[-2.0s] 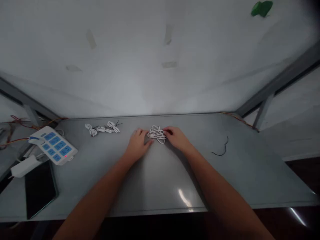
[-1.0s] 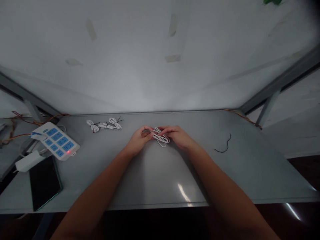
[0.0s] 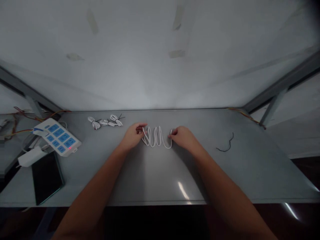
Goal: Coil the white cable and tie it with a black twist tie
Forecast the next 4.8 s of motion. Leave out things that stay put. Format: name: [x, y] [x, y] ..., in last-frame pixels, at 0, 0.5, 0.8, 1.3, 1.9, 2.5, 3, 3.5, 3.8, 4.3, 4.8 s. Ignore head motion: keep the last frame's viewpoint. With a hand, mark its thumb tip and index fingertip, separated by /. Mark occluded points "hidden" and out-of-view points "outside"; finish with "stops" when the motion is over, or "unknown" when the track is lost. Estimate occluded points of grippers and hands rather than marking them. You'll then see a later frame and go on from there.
white cable: [156, 137] [166, 133] [167, 124] [161, 133] [161, 136] [163, 138] [163, 139] [163, 138] [162, 134] [163, 140] [165, 138]
left hand: [146, 132]/[147, 126] [120, 123]/[124, 118] [103, 120]/[104, 121] [131, 114]/[128, 114] [148, 123]/[146, 122] [158, 131]/[159, 130] [159, 132]/[160, 130] [156, 131]/[157, 128] [140, 120]/[140, 120] [156, 131]/[156, 133] [163, 134]/[166, 133]
right hand: [170, 137]/[173, 140] [215, 119]/[214, 121] [245, 112]/[244, 113] [203, 110]/[201, 113] [177, 121]/[174, 120] [167, 131]/[164, 130] [167, 131]/[163, 130] [169, 130]/[166, 129] [189, 118]/[188, 117] [169, 139]/[171, 133] [165, 130]/[161, 135]

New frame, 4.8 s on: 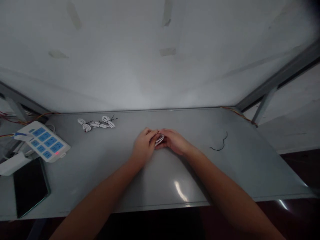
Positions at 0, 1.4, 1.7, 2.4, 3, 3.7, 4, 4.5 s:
white cable: [159, 139] [156, 132] [158, 133] [163, 140] [159, 139] [156, 137] stops
black twist tie: [223, 145] [223, 146] [209, 144] [165, 132] [159, 130] [159, 133] [159, 134] [159, 136]
left hand: [157, 135]/[161, 134] [150, 129]/[153, 129] [152, 129]/[156, 130] [160, 135]/[163, 137] [157, 134]/[156, 133] stops
right hand: [159, 130]/[155, 136] [219, 135]/[232, 135] [200, 134]/[206, 136] [164, 128]/[166, 129] [159, 134]/[161, 131] [154, 143]/[151, 134] [154, 143]/[151, 135] [152, 141]/[154, 135]

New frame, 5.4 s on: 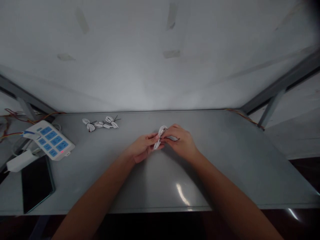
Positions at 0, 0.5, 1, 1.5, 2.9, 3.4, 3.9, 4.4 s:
white cable: [159, 137] [158, 136] [156, 136] [158, 133] [159, 136] [161, 137] [160, 137] [154, 130]
black twist tie: [161, 138] [159, 136] [158, 136] [162, 135] [162, 135] [164, 135] [162, 134] [156, 128]
right hand: [162, 137]/[161, 141] [162, 136]/[159, 137] [160, 137]/[158, 138] [163, 136]/[164, 140] [163, 137]/[165, 141] [163, 133]/[167, 137] [162, 133]/[165, 136] [166, 130]/[164, 126]

